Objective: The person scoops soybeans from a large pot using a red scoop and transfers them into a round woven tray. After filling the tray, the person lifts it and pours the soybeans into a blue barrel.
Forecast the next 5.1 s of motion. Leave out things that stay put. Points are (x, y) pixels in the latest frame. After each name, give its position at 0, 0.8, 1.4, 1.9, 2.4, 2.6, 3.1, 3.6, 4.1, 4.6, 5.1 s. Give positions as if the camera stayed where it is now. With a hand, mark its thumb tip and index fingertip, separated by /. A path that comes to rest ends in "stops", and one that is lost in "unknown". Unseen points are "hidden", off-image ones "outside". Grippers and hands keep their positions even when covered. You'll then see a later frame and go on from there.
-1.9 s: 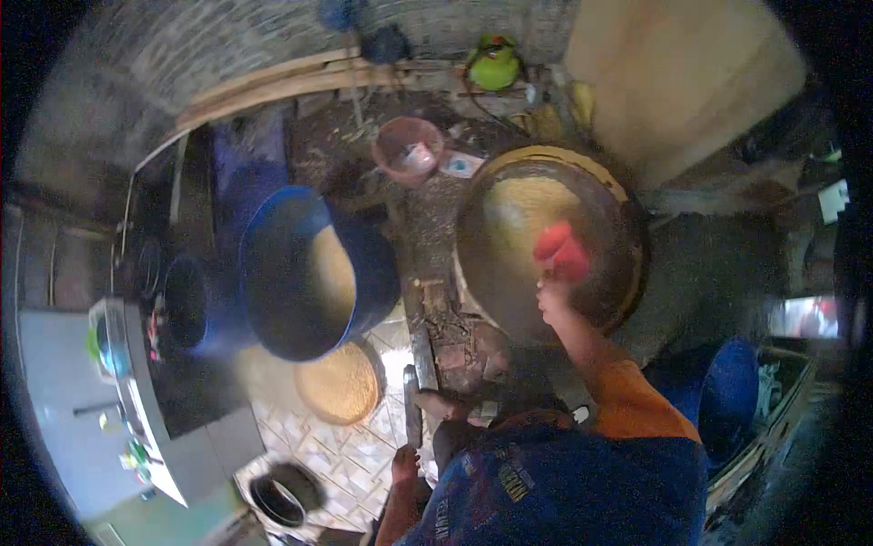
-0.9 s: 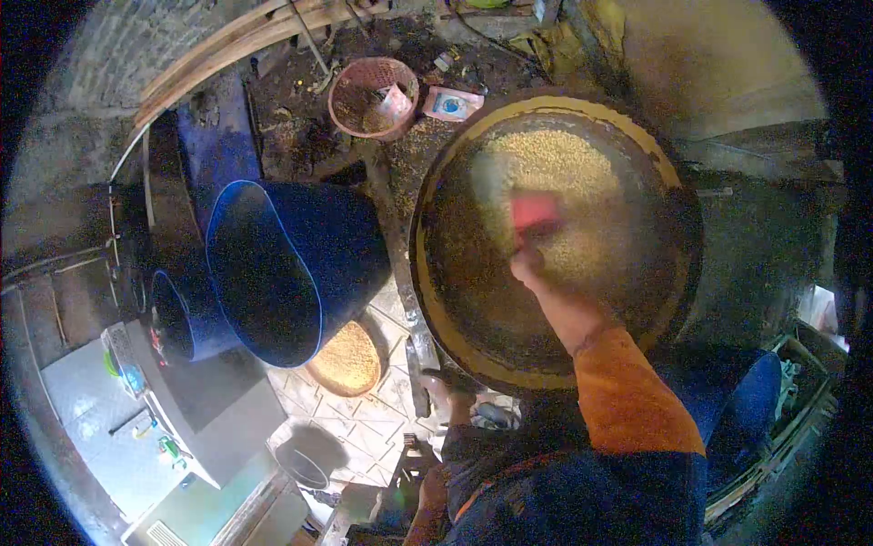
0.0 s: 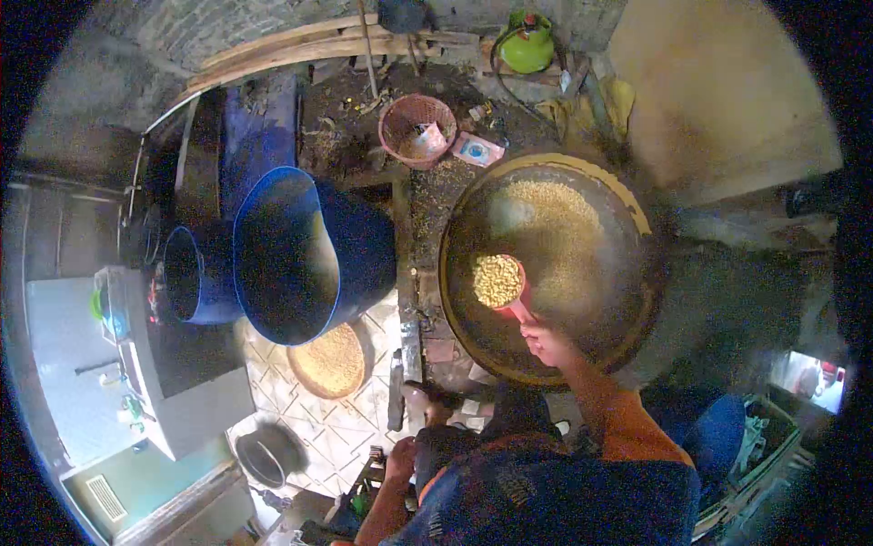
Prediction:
red plastic scoop: (503, 287) (489, 306) (338, 393) (268, 412) (239, 394) (229, 391) (215, 389) (291, 291) (570, 290) (540, 315) (491, 294)
left hand: (412, 442)/(413, 437) (391, 443)/(390, 438) (381, 469)/(385, 463) (386, 503)/(391, 500) (390, 501)/(396, 498) (384, 502)/(387, 499) (384, 498)/(388, 496) (378, 477)/(385, 473) (389, 445)/(392, 440) (407, 458)/(410, 451) (405, 460)/(406, 451)
right hand: (524, 326)/(525, 324) (518, 348)/(516, 336) (386, 431)/(379, 416) (285, 418)/(285, 416) (253, 405)/(258, 399) (248, 398)/(248, 393) (251, 403)/(239, 397) (328, 366)/(325, 338) (557, 317)/(562, 306) (522, 320)/(528, 316) (485, 303)/(485, 305)

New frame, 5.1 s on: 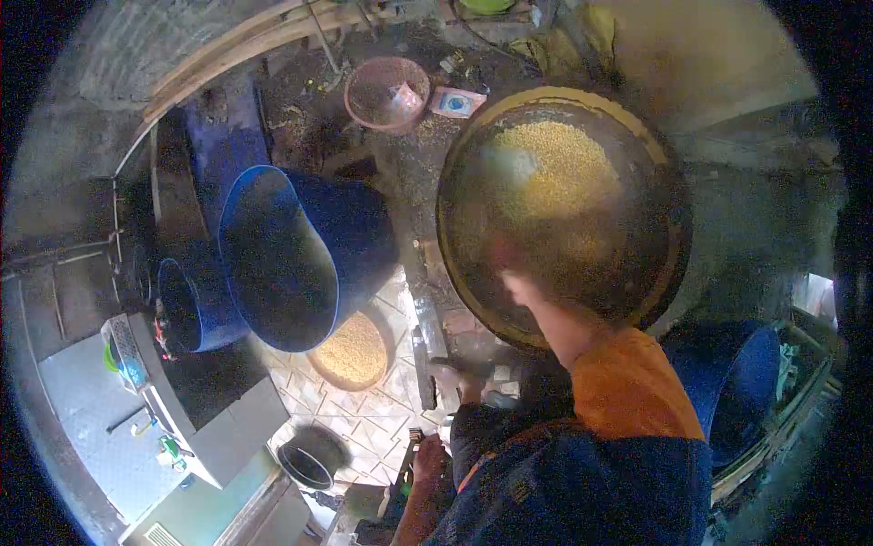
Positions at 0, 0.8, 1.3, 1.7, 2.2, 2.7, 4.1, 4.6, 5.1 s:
red plastic scoop: (502, 254) (501, 285) (360, 413) (295, 444) (270, 415) (242, 418) (583, 262) (567, 207) (498, 213)
left hand: (443, 448)/(442, 439) (424, 439)/(424, 435) (414, 461)/(418, 455) (421, 488)/(425, 482) (440, 491)/(444, 487) (422, 496)/(425, 492) (416, 434)/(417, 424) (447, 441)/(447, 425) (442, 428)/(443, 420)
right hand: (498, 264)/(498, 267) (551, 345)/(549, 323) (422, 446)/(408, 423) (320, 451)/(314, 444) (286, 425)/(287, 418) (268, 421)/(264, 415) (568, 256)/(573, 250) (539, 209)/(543, 206) (489, 236)/(487, 235)

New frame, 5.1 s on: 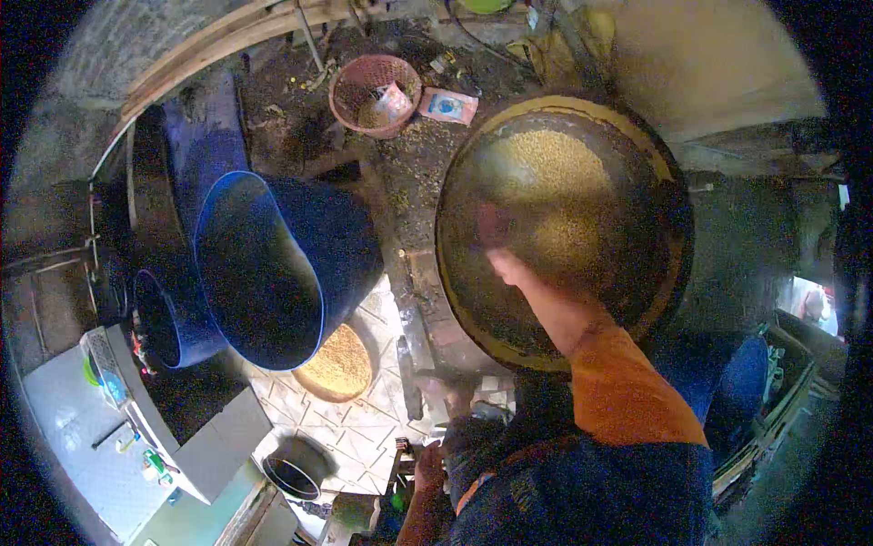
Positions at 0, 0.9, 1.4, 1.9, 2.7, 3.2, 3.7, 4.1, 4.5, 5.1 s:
red plastic scoop: (494, 227) (519, 308) (393, 429) (289, 464) (239, 438) (221, 444) (237, 428) (373, 265) (589, 259) (526, 271)
left hand: (438, 449)/(439, 440) (409, 461)/(415, 456) (418, 479)/(423, 472) (426, 503)/(430, 497) (431, 505)/(434, 500) (420, 511)/(424, 505) (419, 503)/(423, 498) (407, 482)/(410, 476) (418, 464)/(417, 452) (442, 463)/(440, 453)
right hand: (485, 251)/(482, 249) (564, 369)/(561, 352) (467, 469)/(455, 452) (312, 470)/(311, 467) (258, 445)/(257, 437) (250, 445)/(243, 442) (282, 449)/(266, 437) (414, 356)/(416, 323) (584, 284)/(585, 284) (513, 285)/(512, 281)

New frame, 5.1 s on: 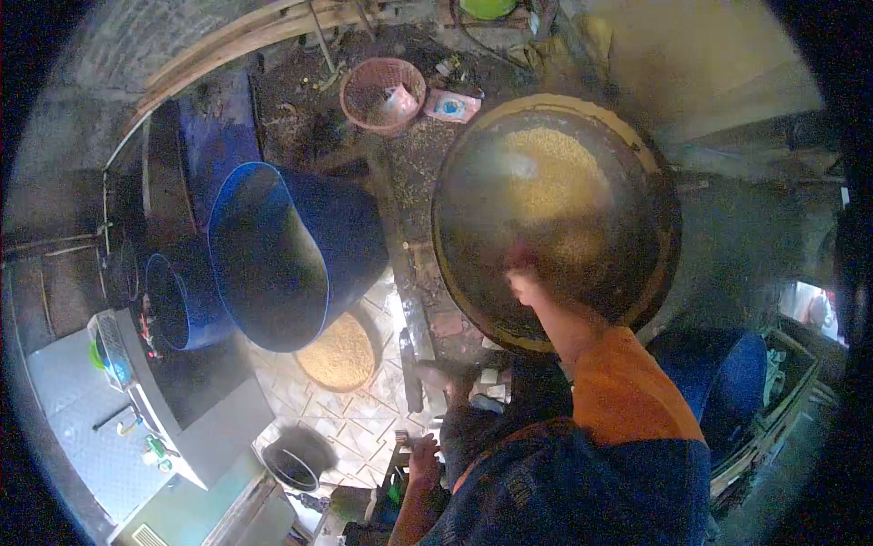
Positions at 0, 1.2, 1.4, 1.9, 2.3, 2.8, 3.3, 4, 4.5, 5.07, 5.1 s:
red plastic scoop: (520, 258) (288, 412) (282, 419) (251, 408) (233, 415) (284, 411) (397, 352) (468, 267) (550, 274) (544, 288) (542, 284)
left hand: (436, 445)/(435, 435) (423, 467)/(427, 462) (424, 482)/(428, 477) (431, 484)/(434, 481) (431, 482)/(434, 478) (436, 474)/(434, 467) unknown
right hand: (507, 271)/(506, 268) (329, 435)/(319, 415) (307, 431)/(301, 421) (275, 415)/(270, 409) (260, 416)/(255, 412) (316, 422)/(306, 415) (412, 366)/(411, 357) (493, 352)/(499, 327) (544, 296)/(545, 290) (531, 288)/(528, 266) (531, 288)/(530, 268)

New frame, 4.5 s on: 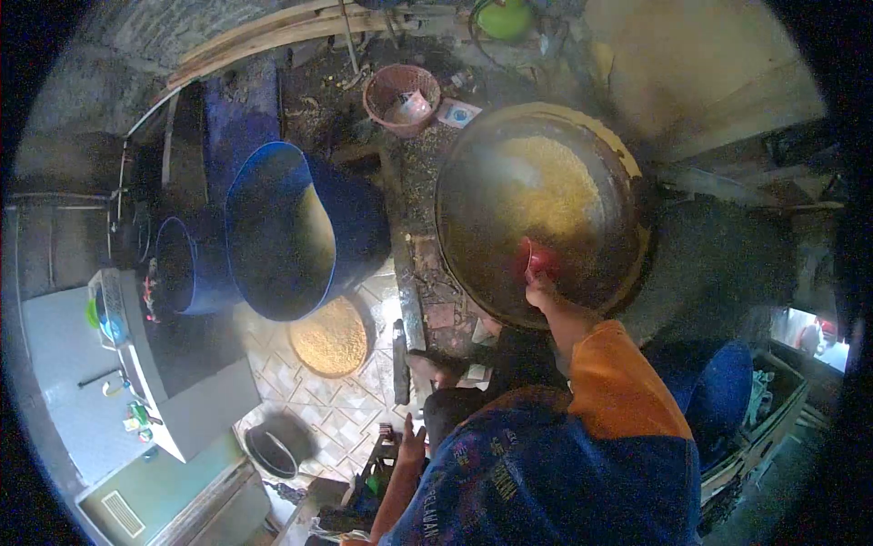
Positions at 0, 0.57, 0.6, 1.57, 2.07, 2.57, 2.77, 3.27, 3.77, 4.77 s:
left hand: (422, 437)/(422, 421) (425, 426)/(415, 411) (424, 427)/(415, 411) (301, 451)/(293, 432) (311, 445)/(304, 429) (380, 446)/(382, 442) (394, 450)/(397, 446) (387, 436)/(391, 430) (391, 445)/(396, 440) (388, 437)/(393, 433)
right hand: (531, 279)/(532, 274) (519, 268)/(517, 248) (520, 270)/(519, 252) (299, 445)/(299, 428) (400, 298)/(413, 279) (268, 261)/(275, 226) (228, 293)/(236, 247) (220, 291)/(222, 254) (426, 340)/(431, 337) (440, 327)/(442, 324)

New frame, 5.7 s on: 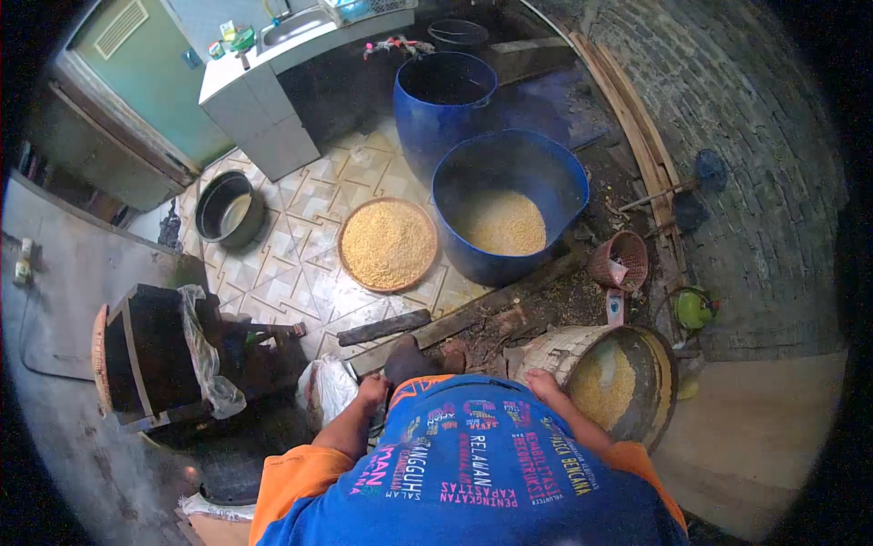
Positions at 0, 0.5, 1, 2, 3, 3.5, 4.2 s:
left hand: (386, 377)/(387, 381) (383, 375)/(386, 379) (383, 378)/(384, 379) (380, 369)/(385, 377) (381, 373)/(384, 376) (377, 380)/(381, 377) (359, 291)/(364, 249)
right hand: (523, 370)/(523, 369) (523, 374)/(523, 374) (521, 377)/(519, 379) (518, 374)/(518, 375) (517, 372)/(517, 374) (513, 370)/(512, 373) (480, 327)/(481, 325)

